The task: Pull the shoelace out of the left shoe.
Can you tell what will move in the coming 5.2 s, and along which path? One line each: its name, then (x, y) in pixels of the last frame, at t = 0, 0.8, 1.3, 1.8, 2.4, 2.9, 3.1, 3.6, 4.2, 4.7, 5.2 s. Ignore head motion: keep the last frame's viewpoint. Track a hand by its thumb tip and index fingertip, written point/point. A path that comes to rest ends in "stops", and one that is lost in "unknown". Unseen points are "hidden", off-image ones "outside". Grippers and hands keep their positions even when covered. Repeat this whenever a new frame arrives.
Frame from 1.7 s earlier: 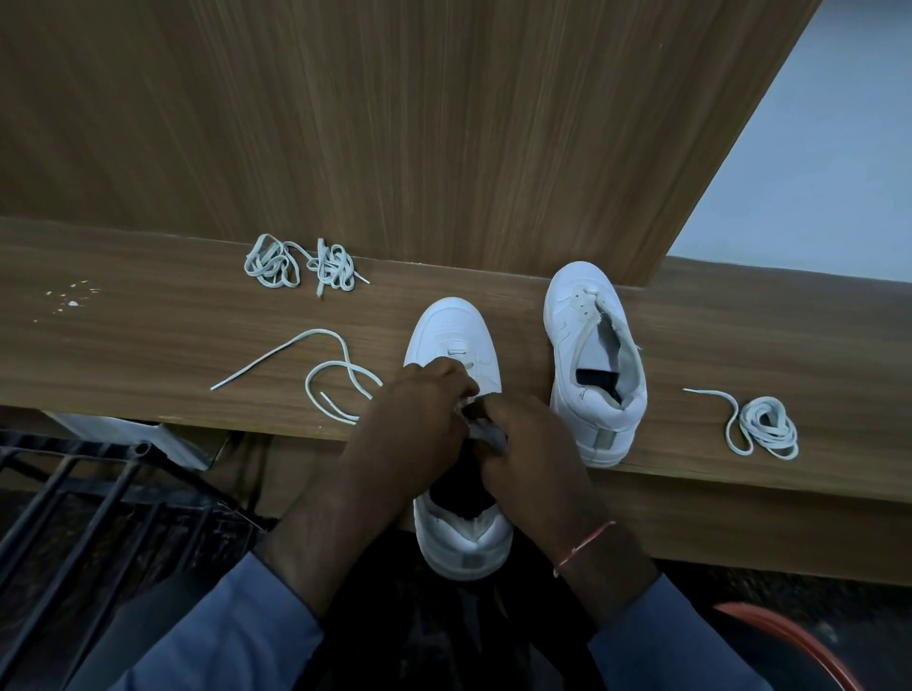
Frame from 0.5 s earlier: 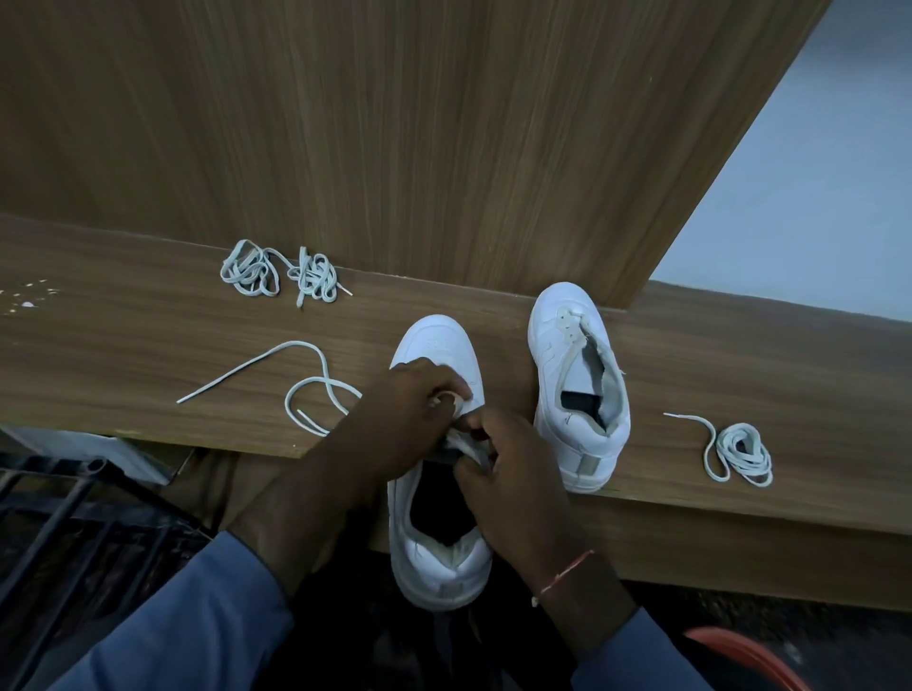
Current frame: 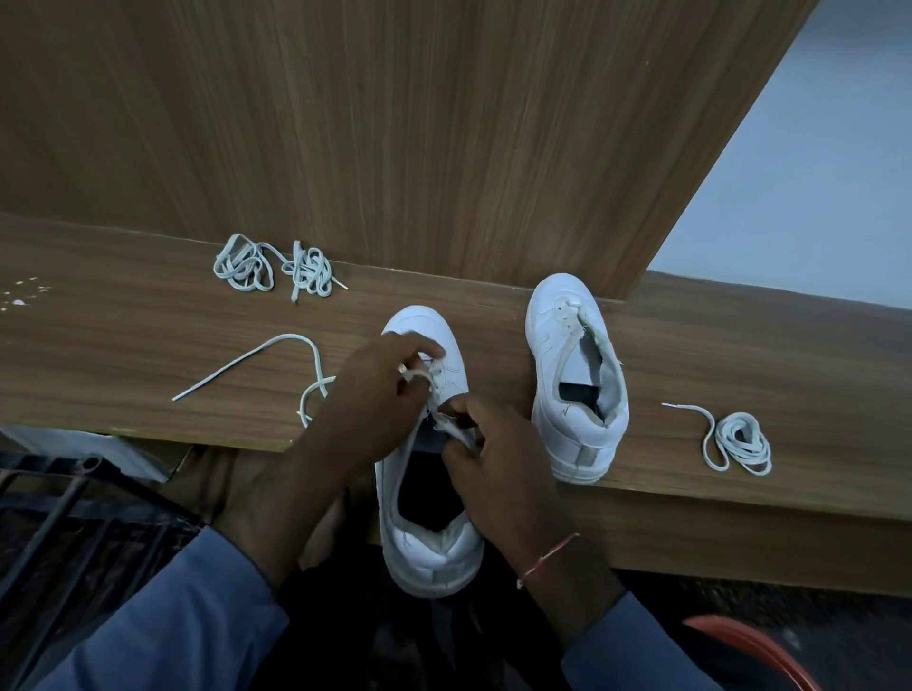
white shoelace: (420, 375) (414, 376) (408, 382) (393, 392) (422, 392) (423, 395) (319, 373) (423, 389) (415, 401) (387, 411) (425, 385)
left hand: (419, 367)/(441, 354) (381, 328)/(390, 332) (367, 309)/(379, 337) (336, 284)/(335, 295) (430, 390)/(397, 410) (428, 338)/(421, 377) (473, 367)/(447, 398) (436, 406)/(404, 419) (417, 341)/(406, 377) (375, 286)/(347, 337) (385, 373)/(393, 375)
right hand: (454, 438)/(437, 410) (456, 436)/(432, 403) (456, 435)/(433, 404) (455, 434)/(431, 408) (453, 437)/(428, 408) (451, 435)/(428, 412) (449, 432)/(428, 424) (449, 431)/(425, 423) (452, 433)/(434, 437) (448, 430)/(428, 413) (464, 432)/(447, 420)

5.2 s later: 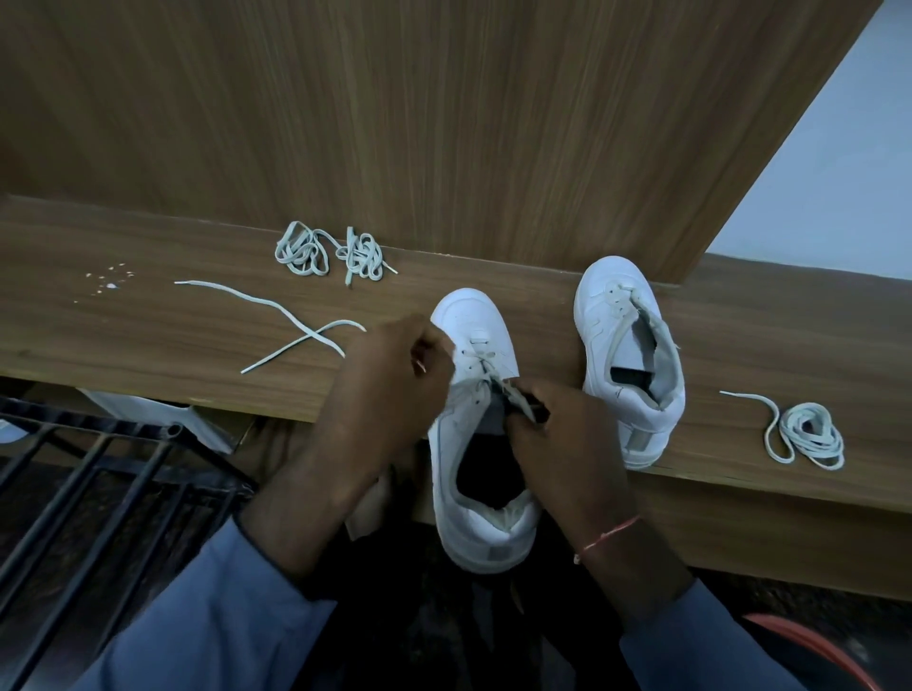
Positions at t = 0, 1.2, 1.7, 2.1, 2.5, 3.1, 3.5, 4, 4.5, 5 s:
white sneaker: (477, 430) (495, 447) stops
white shoelace: (477, 363) (392, 391) (511, 375) (515, 395) (503, 389) (506, 389) (514, 387) (516, 390) (505, 394) (514, 391)
left hand: (439, 351)/(447, 353) (481, 421)/(511, 397) (476, 409)/(493, 384) (476, 425)/(492, 395) (479, 423)/(490, 392) (481, 419)/(490, 387) (480, 410)/(489, 378) stops
right hand: (515, 411)/(497, 399) (493, 391)/(478, 388) (719, 289)/(737, 303) (587, 325)/(565, 314) (523, 373)/(506, 366) (534, 387)/(521, 364) (571, 350)/(554, 346) (590, 345)/(564, 342) (524, 397)/(502, 394) (587, 350)/(562, 330)

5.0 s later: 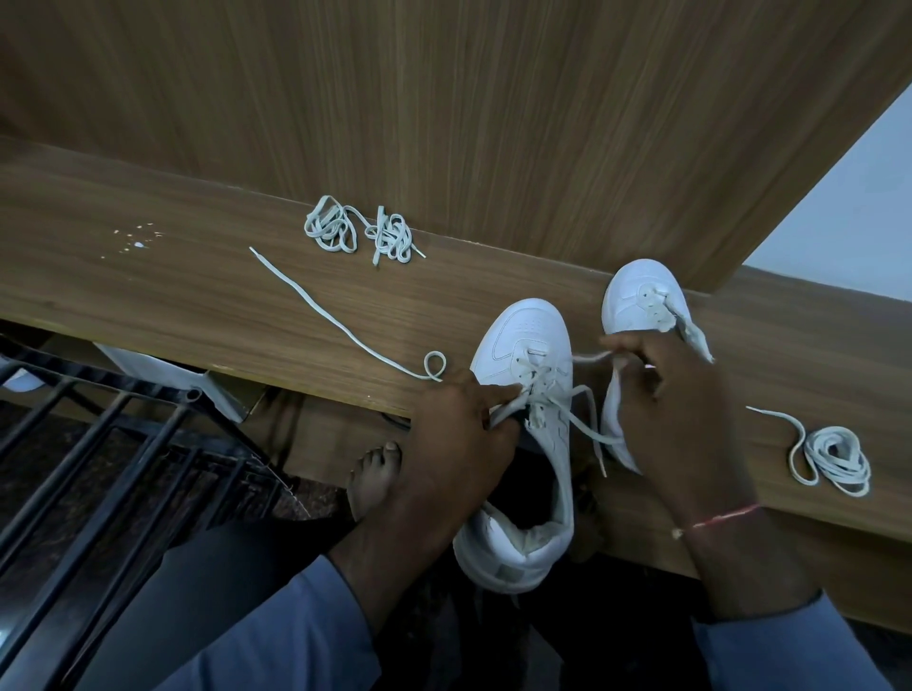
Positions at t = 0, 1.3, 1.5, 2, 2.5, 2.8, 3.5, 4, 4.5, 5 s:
white sneaker: (523, 446) (524, 446) (525, 446) (527, 445) (525, 445) (525, 445) (528, 444) (528, 449) (515, 454) (531, 467)
white shoelace: (544, 388) (537, 396) (539, 390) (575, 357) (541, 391) (549, 379) (538, 378) (530, 369) (518, 382) (440, 373)
left hand: (515, 403)/(519, 377) (515, 409)/(526, 379) (513, 407)/(527, 383) (519, 402)/(524, 375) (515, 409)/(529, 379) (522, 404)/(529, 374) (525, 406)/(530, 376) (526, 417)/(509, 359) (470, 398)/(481, 369) (527, 405)/(529, 393)
right hand: (624, 352)/(600, 329) (538, 392)/(529, 396) (542, 392)/(548, 401) (683, 285)/(691, 273) (550, 388)/(526, 382) (555, 383)/(529, 362) (667, 306)/(662, 306) (540, 439)/(547, 352) (571, 414)/(564, 398) (547, 419)/(538, 409)

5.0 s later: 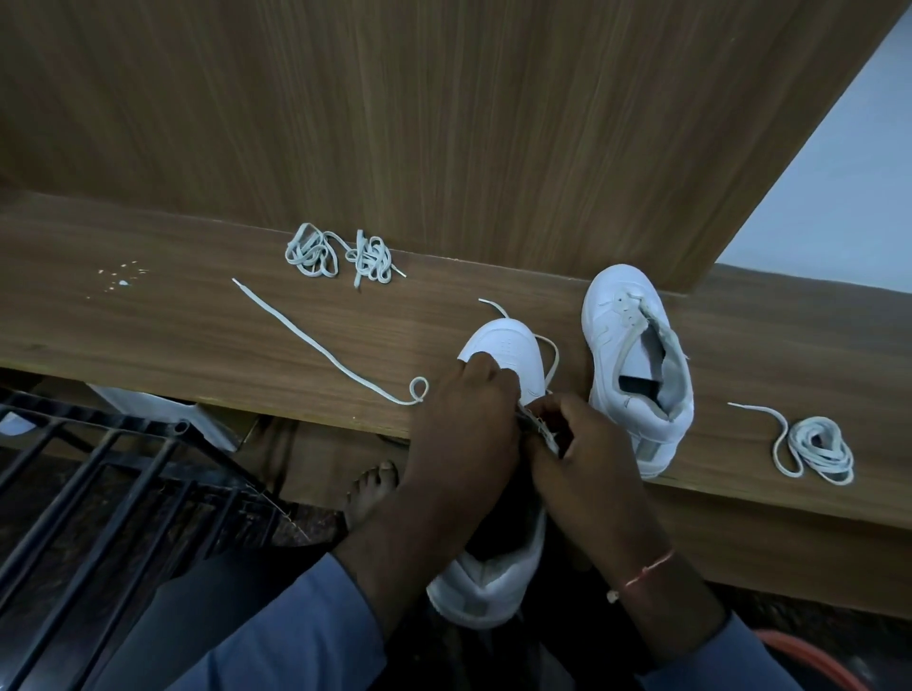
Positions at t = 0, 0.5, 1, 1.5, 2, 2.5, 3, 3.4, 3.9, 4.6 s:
white sneaker: (513, 477) (498, 470) (490, 468) (496, 473) (488, 466) (493, 472) (501, 472) (490, 466) (502, 476) (502, 471)
white shoelace: (419, 390) (502, 389) (488, 385) (491, 369) (489, 384) (504, 402) (506, 393) (490, 390) (495, 371) (506, 383)
left hand: (506, 416)/(508, 404) (485, 387)/(486, 368) (449, 349)/(459, 354) (506, 414)/(501, 407) (456, 354)/(460, 329) (501, 413)/(502, 404) (500, 409)/(503, 408) (467, 368)/(476, 376) (506, 423)/(499, 411) (504, 398)/(502, 405)

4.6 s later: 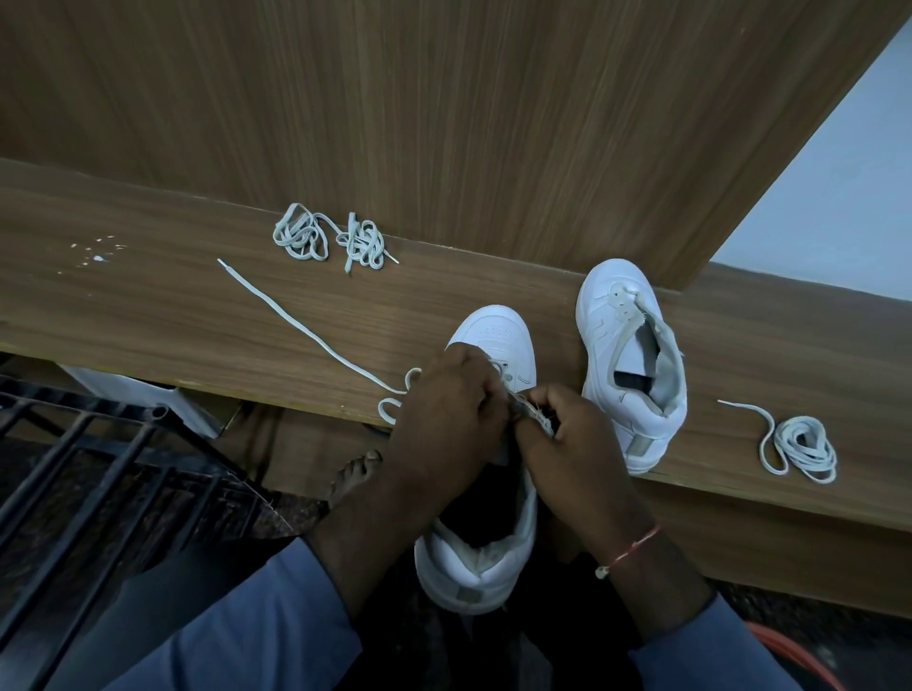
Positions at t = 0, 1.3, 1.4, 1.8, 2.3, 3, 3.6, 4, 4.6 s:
white sneaker: (494, 464) (480, 456) (479, 456) (486, 455) stops
white shoelace: (502, 375) (457, 389) (484, 377) (488, 374) (486, 374) (480, 381) (485, 378) (501, 377) (504, 390)
left hand: (499, 390)/(496, 397) (384, 327)/(338, 253) (440, 347)/(436, 319) (455, 413)/(465, 390) (465, 395)/(477, 390) (473, 397)/(490, 395) (474, 399)/(491, 394) (473, 397)/(487, 390) (467, 406)/(474, 395)
right hand: (516, 409)/(507, 411) (517, 414)/(507, 403) (516, 414)/(512, 380) (531, 417)/(503, 389) (498, 377)/(500, 391) (494, 385)/(483, 382) (500, 384)/(492, 388) (513, 388)/(499, 364) (538, 354)/(536, 352)

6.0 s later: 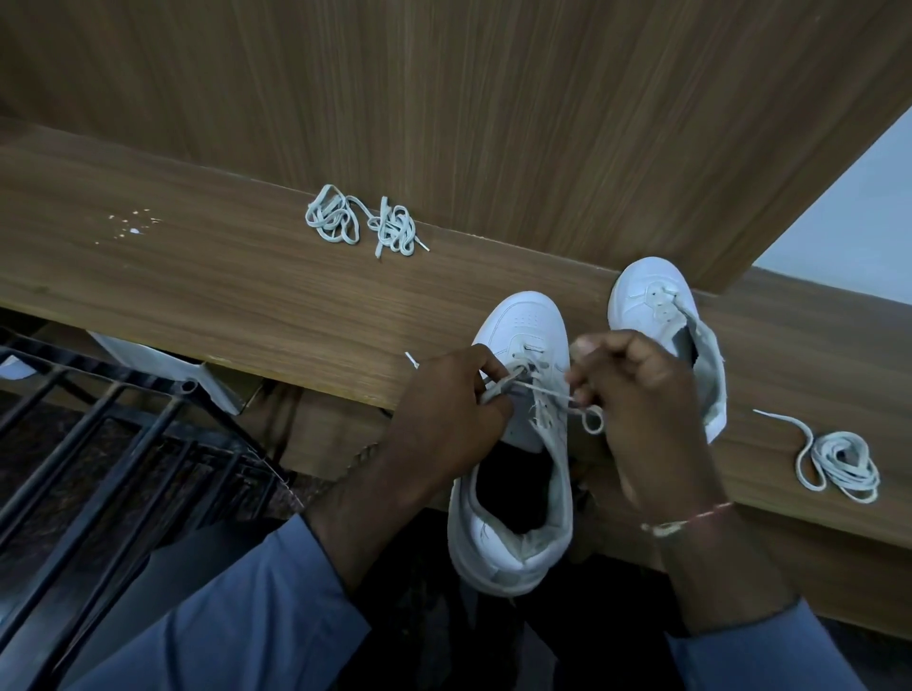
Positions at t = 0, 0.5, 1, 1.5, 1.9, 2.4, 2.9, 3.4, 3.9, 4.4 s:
white shoelace: (549, 392) (538, 377) (536, 385) (536, 383) (549, 373) (584, 405) (519, 338) (521, 338) (525, 339) (529, 350)
left hand: (501, 398)/(509, 387) (509, 393)/(510, 386) (512, 394)/(517, 391) (509, 395)/(516, 391) (507, 391)/(515, 387) (512, 390)/(519, 353) (507, 399)/(519, 374) (485, 392)/(504, 378) (487, 400)/(516, 356) (505, 407)/(519, 383)
right hand: (585, 344)/(575, 357) (528, 374)/(525, 381) (527, 384)/(515, 370) (526, 379)/(527, 366) (538, 370)/(533, 391) (683, 333)/(709, 363) (559, 369)/(586, 319) (580, 407)/(565, 354) (555, 410)/(547, 378) (541, 381)/(539, 387)

